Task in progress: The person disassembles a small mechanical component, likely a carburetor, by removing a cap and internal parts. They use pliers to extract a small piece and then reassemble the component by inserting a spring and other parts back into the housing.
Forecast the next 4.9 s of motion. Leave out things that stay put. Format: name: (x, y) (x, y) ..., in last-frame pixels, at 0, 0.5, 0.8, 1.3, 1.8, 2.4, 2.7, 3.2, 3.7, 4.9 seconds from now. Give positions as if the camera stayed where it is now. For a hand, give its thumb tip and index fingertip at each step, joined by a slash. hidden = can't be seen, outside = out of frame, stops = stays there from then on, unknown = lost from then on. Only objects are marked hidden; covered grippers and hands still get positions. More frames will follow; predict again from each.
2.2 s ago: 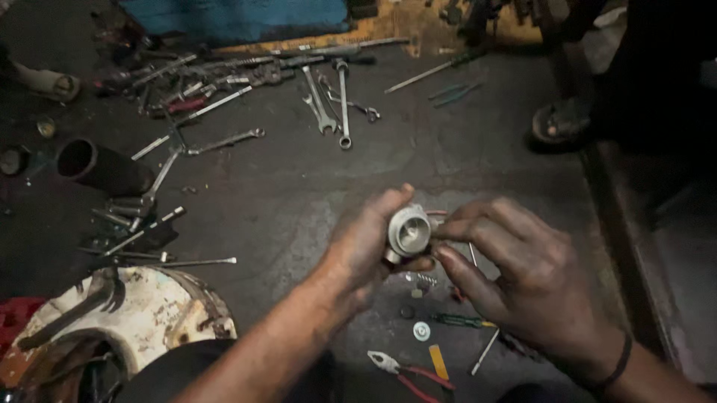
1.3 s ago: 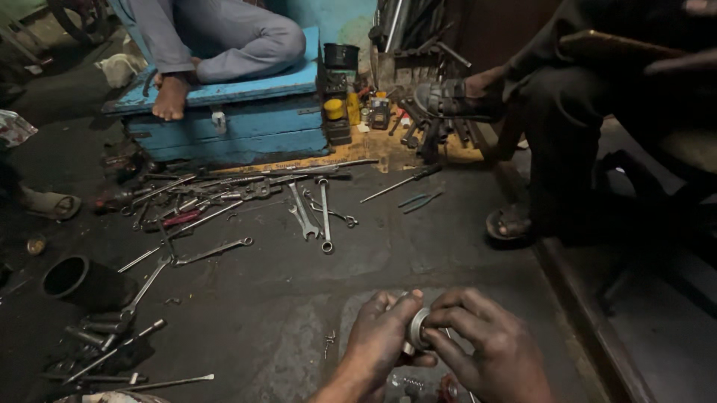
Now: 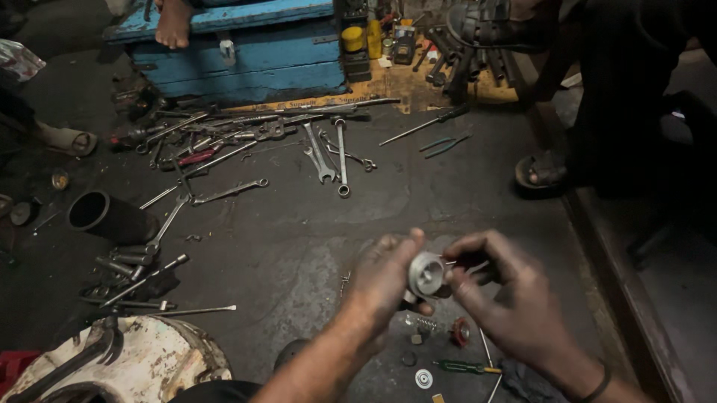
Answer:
silver metal valve housing: (427, 275) (431, 275) (440, 259) (440, 264) (437, 245) (443, 238) (403, 231) (360, 225) (355, 224) (364, 206)
yellowish cylindrical insert: (416, 339) (416, 339) (416, 339) (416, 339) (416, 339) (416, 339) (416, 339) (416, 339) (416, 339) (433, 278)
left hand: (415, 232)/(421, 253) (419, 227)/(441, 248) (414, 222)/(442, 245) (421, 225)/(452, 252) (454, 263)/(427, 227) (451, 270)/(433, 230) (427, 246)/(413, 219) (334, 200)/(367, 212) (326, 203)/(360, 213) (344, 183)/(368, 199)
right hand: (451, 278)/(450, 254) (423, 309)/(439, 248) (442, 292)/(456, 237) (442, 291)/(459, 236) (458, 275)/(454, 221) (504, 231)/(452, 221) (467, 283)/(468, 286) (455, 331)/(460, 310) (448, 345)/(453, 327) (448, 288)/(435, 278)

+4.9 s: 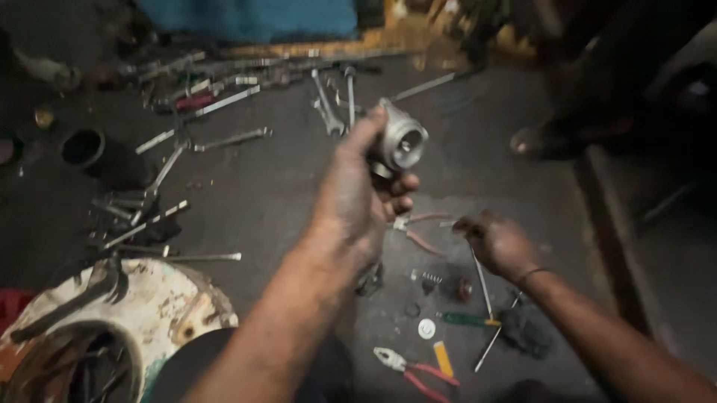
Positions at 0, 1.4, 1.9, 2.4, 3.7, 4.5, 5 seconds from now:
silver metal valve housing: (398, 142) (481, 188) (482, 211) (476, 205) (403, 162) (321, 173) (322, 180)
round metal disc cap: (426, 328) (426, 328) (426, 328) (426, 328) (426, 328) (426, 328) (446, 295)
yellowish cylindrical insert: (460, 226) (630, 139) (544, 180) (545, 170) (429, 160) (303, 157) (266, 148)
left hand: (377, 113)/(401, 135) (457, 163)/(471, 177) (455, 184)/(507, 222) (446, 182)/(500, 220) (391, 138)/(429, 150) (268, 136)/(354, 156) (275, 153)/(353, 166)
right hand: (467, 238)/(454, 228) (522, 230)/(544, 179) (506, 238)/(530, 187) (505, 241)/(513, 192) (494, 239)/(493, 218) (445, 324)/(442, 311) (432, 317)/(434, 315)

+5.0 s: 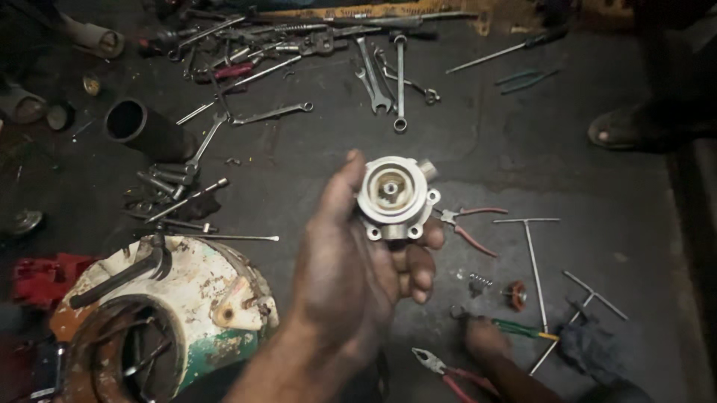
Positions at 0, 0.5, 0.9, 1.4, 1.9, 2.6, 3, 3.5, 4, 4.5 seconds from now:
silver metal valve housing: (395, 196) (516, 199) (549, 230) (568, 258) (571, 263) (571, 270) (572, 273) (575, 276) (577, 269) (557, 253)
round metal disc cap: (515, 312) (558, 277) (652, 262) (679, 246) (677, 272) (654, 276) (649, 278) (645, 279) (636, 278) (599, 256)
yellowish cylindrical insert: (391, 188) (517, 188) (553, 223) (572, 252) hidden hidden hidden hidden hidden hidden
left hand: (345, 162)/(431, 180) (473, 152)/(561, 187) (523, 188)/(577, 232) (547, 216)/(582, 270) (545, 214)/(589, 275) (555, 215)/(594, 281) (556, 221)/(588, 278) (562, 224)/(581, 275) (596, 243)/(596, 278) (577, 245)/(582, 273)
right hand: (465, 323)/(467, 320) (580, 280)/(564, 238) (671, 261)/(655, 248) (673, 262)/(672, 257) (606, 308)/(656, 233) (592, 314)/(640, 237) (606, 315)/(630, 247) (595, 317)/(629, 254) (587, 317)/(620, 238) (542, 277)/(542, 262)

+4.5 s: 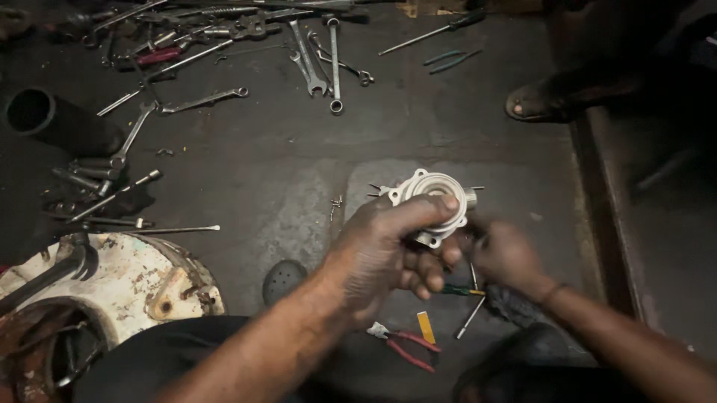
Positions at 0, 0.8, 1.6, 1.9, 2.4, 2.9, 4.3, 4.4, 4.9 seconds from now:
silver metal valve housing: (432, 207) (381, 229) (448, 188) (434, 185) (425, 184) (372, 186) (463, 209) stops
round metal disc cap: (438, 200) (385, 224) (450, 182) (437, 177) (429, 177) (373, 184) (467, 206) (464, 205) (475, 206)
black rubber O-ring: (398, 276) (398, 276) (398, 276) (398, 276) (398, 276) hidden (532, 200) (537, 211) (518, 204)
left hand: (443, 197)/(457, 224) (383, 231)/(407, 234) (419, 142)/(477, 188) (409, 141)/(454, 188) (402, 142)/(451, 183) (333, 155)/(402, 170) (442, 171)/(485, 207) (437, 172)/(484, 209) (441, 174)/(479, 215)
right hand: (458, 238)/(459, 224) (411, 294)/(414, 293) (511, 223)/(513, 203) (521, 229)/(521, 213) (480, 240)/(466, 246) (402, 270)/(405, 271) (547, 211)/(527, 185) (516, 219)/(517, 187) (480, 234)/(500, 178)

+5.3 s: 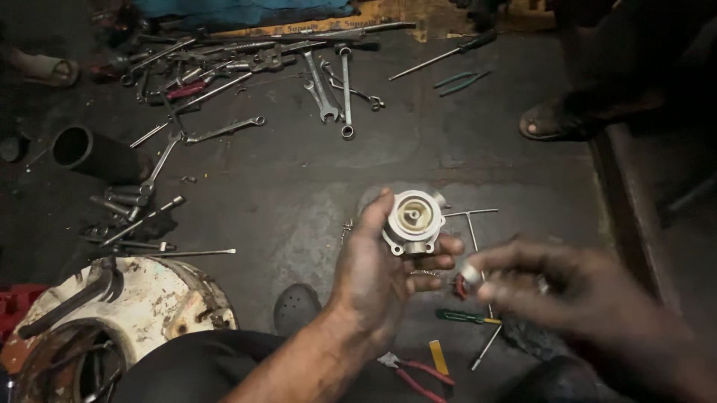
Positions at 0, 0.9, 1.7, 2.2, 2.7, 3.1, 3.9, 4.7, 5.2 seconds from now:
silver metal valve housing: (413, 222) (416, 222) (453, 224) (456, 235) (445, 246) (442, 249) (439, 252) (441, 245) (434, 241)
round metal disc cap: (470, 276) (413, 299) hidden hidden hidden hidden (401, 312) (402, 310) (402, 306)
yellowish cylindrical insert: (414, 214) (414, 215) (456, 218) (459, 233) (452, 248) (449, 250) (445, 249) (445, 245) (434, 237)
black rubber O-ring: hidden hidden hidden (486, 234) (455, 246) (451, 244) (463, 228) (446, 252) (445, 250)
left hand: (381, 190)/(442, 209) (383, 202)/(443, 210) (430, 194)/(456, 210) (423, 208)/(441, 201) (415, 213)/(439, 212) (421, 217)/(437, 212) (415, 218)/(440, 221) (428, 214)/(437, 216) (405, 207)/(449, 226)
right hand: (488, 297)/(480, 265) (438, 315)/(436, 287) unknown

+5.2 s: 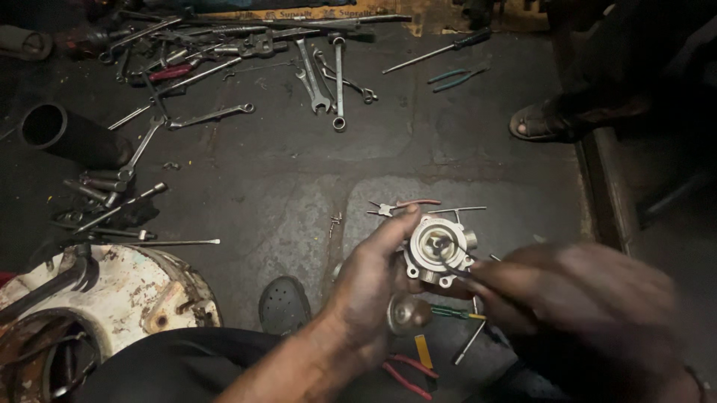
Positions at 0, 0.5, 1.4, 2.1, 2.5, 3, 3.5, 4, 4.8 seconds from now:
silver metal valve housing: (438, 249) (414, 229) (431, 296) (435, 302) (439, 308) (435, 309) (433, 305) (435, 293) hidden
round metal disc cap: (402, 313) (406, 291) (472, 245) (459, 255) (469, 262) (463, 264) (460, 257) (442, 252) (437, 257)
yellowish cylindrical insert: (438, 244) (411, 224) (419, 301) (427, 303) (429, 310) (425, 312) (421, 309) hidden hidden
black rubber O-ring: (450, 259) hidden hidden (481, 255) (473, 263) (464, 264) (460, 257) (442, 252) (437, 257)
left hand: (411, 213)/(454, 233) (385, 205)/(438, 212) (432, 237)/(452, 255) (445, 251)/(459, 261) (454, 261)/(466, 267) (451, 263)/(461, 271) (443, 266)/(453, 269) (433, 273)/(442, 265) unknown
right hand: (475, 298)/(477, 270) (433, 334)/(426, 305) (500, 245)/(498, 265) (503, 245)/(496, 233) (481, 251)/(480, 249) (480, 257)/(477, 246) (476, 250)/(471, 258) (459, 258)/(455, 245) (458, 253)/(449, 250)

